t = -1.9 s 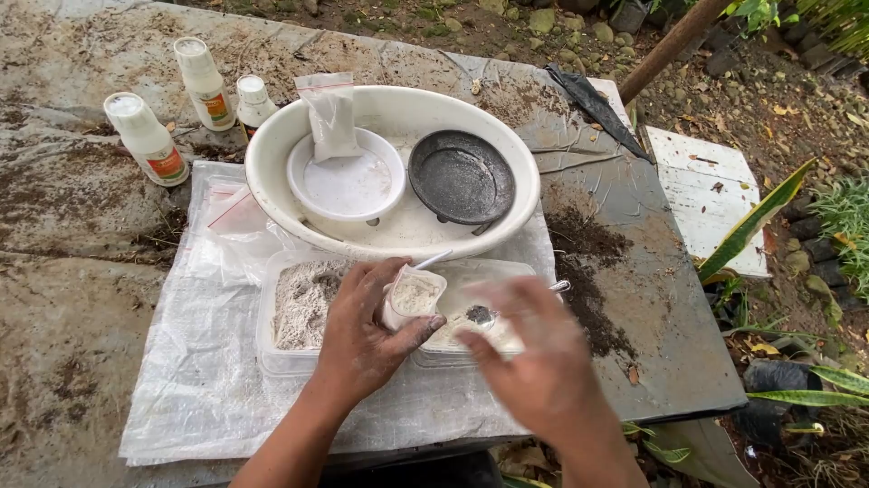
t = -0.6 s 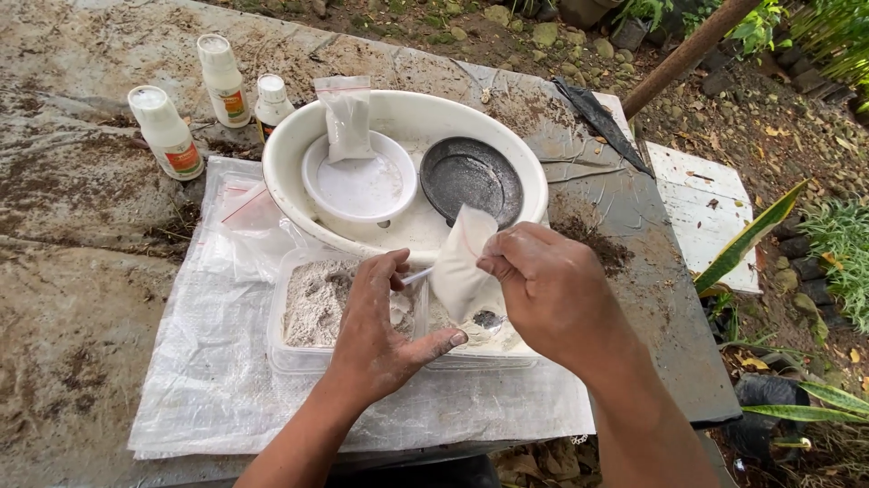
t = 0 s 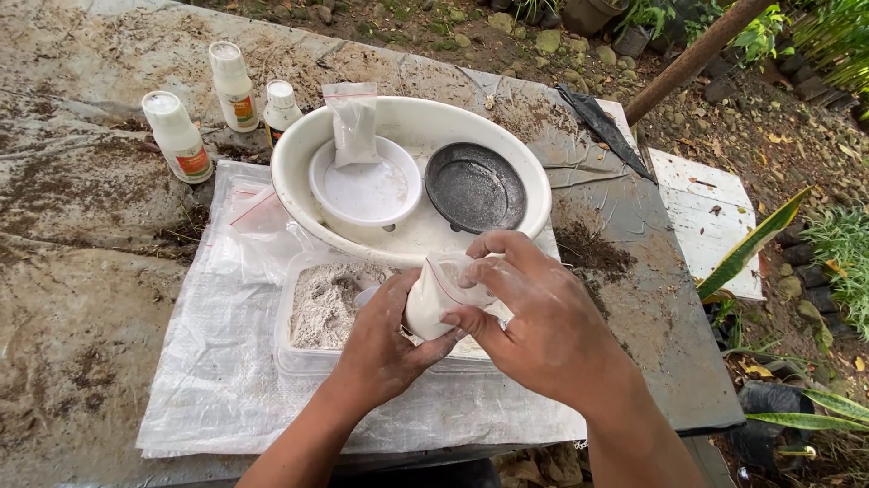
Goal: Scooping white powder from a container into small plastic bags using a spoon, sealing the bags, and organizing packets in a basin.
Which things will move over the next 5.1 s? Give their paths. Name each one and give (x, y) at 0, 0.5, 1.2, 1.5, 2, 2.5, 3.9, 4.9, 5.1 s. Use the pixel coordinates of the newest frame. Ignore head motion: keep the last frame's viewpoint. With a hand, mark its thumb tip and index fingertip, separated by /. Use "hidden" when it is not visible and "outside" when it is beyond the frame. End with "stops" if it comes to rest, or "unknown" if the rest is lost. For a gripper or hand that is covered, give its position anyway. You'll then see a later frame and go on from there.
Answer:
small zip bag of white powder: (437, 297) (441, 294) (482, 275) (514, 251) (517, 276) (584, 284) (547, 300) stops
white plastic spoon: (369, 294) (369, 294) (369, 294) (420, 282) (434, 286) (402, 303) stops
left hand: (461, 333)/(439, 278) (462, 340)/(428, 266) (467, 345)/(410, 252) (463, 342)/(417, 253) (358, 266)/(404, 271) (474, 284)/(490, 271) (334, 373)/(354, 360) (270, 276)/(269, 261) (302, 287)/(284, 270)
right hand: (449, 311)/(459, 276) (461, 282)/(472, 286) (510, 260)/(520, 267) (547, 241)/(557, 240) (542, 265)/(553, 276) (607, 274)/(618, 289) (575, 292)/(576, 286) stops

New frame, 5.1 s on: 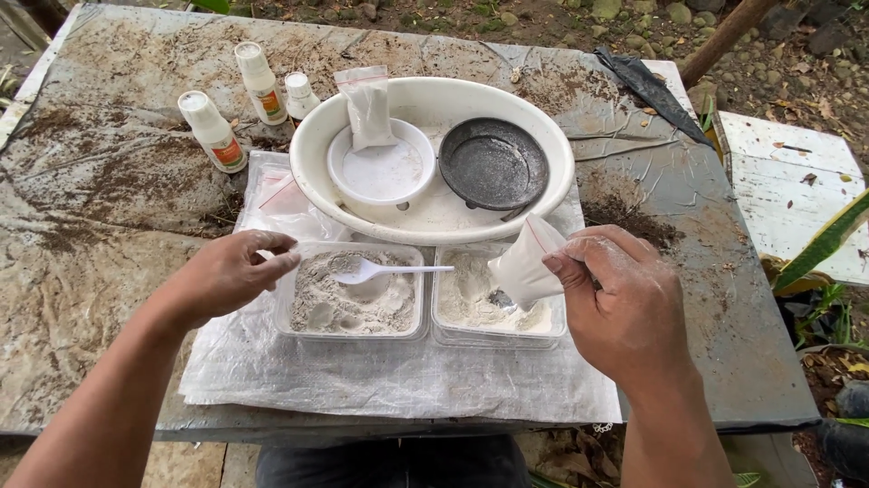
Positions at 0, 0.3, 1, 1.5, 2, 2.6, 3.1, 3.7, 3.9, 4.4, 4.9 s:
small zip bag of white powder: (528, 263) (530, 262) (533, 268) (534, 268) (533, 267) (532, 265) (513, 257) (495, 256) (501, 249) (470, 231) (453, 244)
metal spoon: (501, 298) (501, 298) (501, 298) (501, 298) (501, 298) (501, 298) hidden hidden hidden (533, 291) (525, 288)
white plastic spoon: (382, 270) (382, 270) (382, 270) (374, 269) (344, 267) (358, 262) stops
clear tub of grayish powder: (353, 293) (351, 293) (350, 293) (348, 292) (318, 291) (327, 286) stops
left hand: (303, 259)/(294, 246) (307, 262)/(305, 259) (301, 261)/(297, 267) (301, 256)/(299, 278) (263, 261)/(270, 277) (307, 247)/(285, 270) (351, 254)/(369, 250) (516, 288)/(510, 239) (517, 286)/(508, 230) (488, 250)/(484, 208) (475, 275)/(462, 212)
right hand: (555, 255)/(562, 253) (557, 255)/(562, 255) (560, 258)/(569, 253) (560, 260)/(567, 258) (561, 258)/(569, 260) (557, 257)/(568, 257) (530, 246)/(543, 244) (501, 244)/(509, 253) (505, 237)/(523, 245) (562, 265)/(592, 260) (548, 269)/(533, 274)

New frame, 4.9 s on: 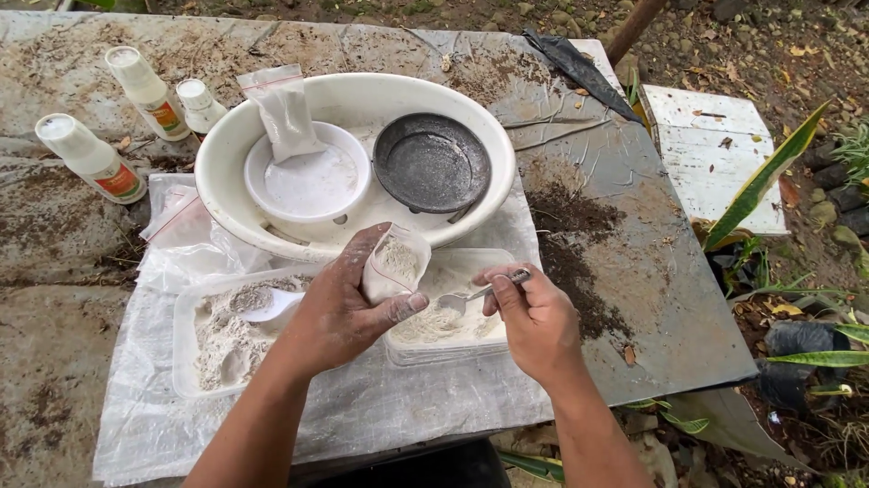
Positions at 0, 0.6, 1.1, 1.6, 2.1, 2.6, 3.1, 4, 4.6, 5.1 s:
metal spoon: (479, 293) (496, 281) (497, 284) (511, 248) (509, 277) (505, 273) (475, 256) (479, 298) (540, 255) (531, 275)
left hand: (423, 299)/(402, 228) (425, 303)/(410, 237) (429, 306)/(412, 236) (433, 311)/(404, 242) (428, 306)/(402, 241) (428, 306)/(410, 254) (430, 311)/(403, 240) (416, 294)/(400, 243) (421, 302)/(398, 242) (412, 293)/(390, 234)
right hand: (500, 278)/(485, 284) (526, 268)/(512, 275) (533, 266)/(528, 262) (561, 232)/(567, 221) (527, 274)/(523, 271) (534, 263)/(532, 259) (511, 251)/(496, 254) (503, 288)/(493, 291) (601, 238)/(604, 230) (588, 282)/(593, 277)

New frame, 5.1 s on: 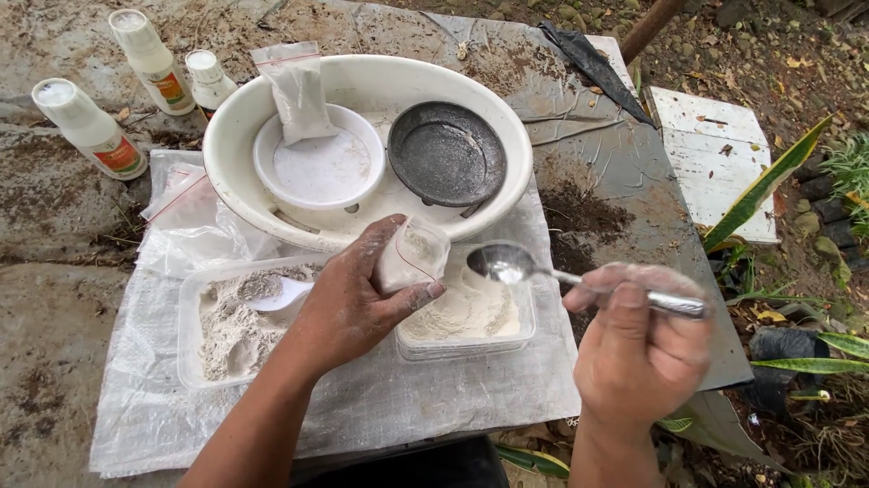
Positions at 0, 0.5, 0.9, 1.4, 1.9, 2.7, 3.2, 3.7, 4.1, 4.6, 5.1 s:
small zip bag of white powder: (411, 256) (411, 256) (413, 258) (417, 261) (414, 260) (423, 268) stops
metal spoon: (563, 277) (461, 307) (481, 296) (576, 261) (562, 278) (559, 288) (506, 247) (532, 298) (547, 292) (547, 239) (543, 272)
left hand: (438, 289)/(415, 226) (438, 289)/(410, 232) (441, 292)/(411, 226) (444, 296)/(413, 228) (444, 292)/(424, 237) (448, 302)/(427, 239) (449, 305)/(421, 233) (451, 305)/(429, 239) (449, 306)/(429, 243) (450, 309)/(423, 237) (447, 303)/(420, 233)
right hand: (631, 287)/(636, 282) (481, 301)/(471, 301) (508, 287)/(499, 289) (652, 251)/(654, 244) (625, 286)/(626, 283) (601, 271)/(600, 266) (544, 252)/(529, 252) (565, 283)/(553, 291) (579, 277)/(577, 276) (609, 216)/(613, 212) (585, 264)/(573, 269)

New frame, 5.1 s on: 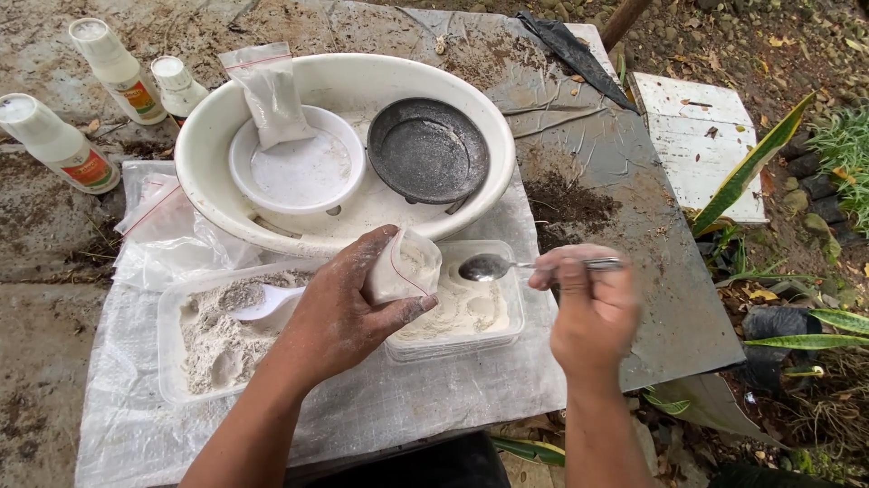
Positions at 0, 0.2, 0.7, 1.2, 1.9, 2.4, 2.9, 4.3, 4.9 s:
metal spoon: (527, 266) (513, 277) (535, 262) (461, 253) (502, 273) (547, 238) (544, 253) (543, 239) (496, 222)
left hand: (431, 303)/(401, 233) (433, 304)/(408, 236) (430, 305)/(401, 234) (432, 305)/(400, 234) (430, 298)/(413, 246) (428, 301)/(396, 232) (427, 297)/(400, 236) (430, 300)/(407, 237) (430, 300)/(401, 232)
right hand: (568, 256)/(557, 262) (542, 263)/(531, 270) (576, 243)/(573, 246) (493, 263)/(489, 254) (527, 265)/(524, 263) (609, 218)/(615, 216) (611, 257)/(623, 250) (613, 206)/(613, 204) (546, 194)/(549, 193)

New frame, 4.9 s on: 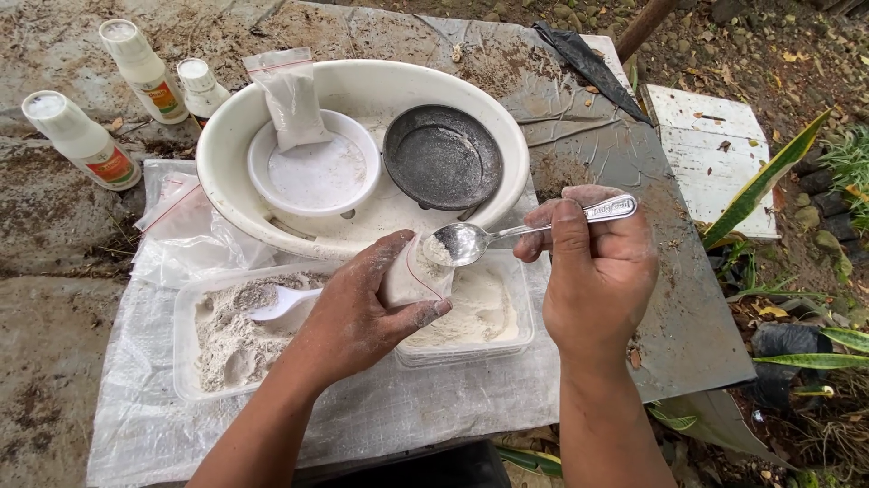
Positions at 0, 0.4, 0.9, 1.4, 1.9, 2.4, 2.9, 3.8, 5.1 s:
metal spoon: (516, 230) (469, 266) (525, 287) (529, 290) (530, 248) (544, 289) (524, 300) (507, 250) (508, 292)
left hand: (446, 305)/(418, 236) (445, 303)/(423, 242) (446, 300)/(424, 238) (447, 300)/(428, 250) (451, 305)/(433, 249) (449, 307)/(426, 248) (451, 302)/(436, 258) (450, 308)/(421, 241) (450, 302)/(434, 253)
right hand: (567, 204)/(569, 203) (481, 274)/(478, 274) (553, 286)/(545, 285) (563, 276)/(554, 279) (586, 234)/(584, 236) (583, 290)/(573, 291) (551, 288)/(541, 294) (556, 244)/(540, 247) (538, 284)/(532, 284)

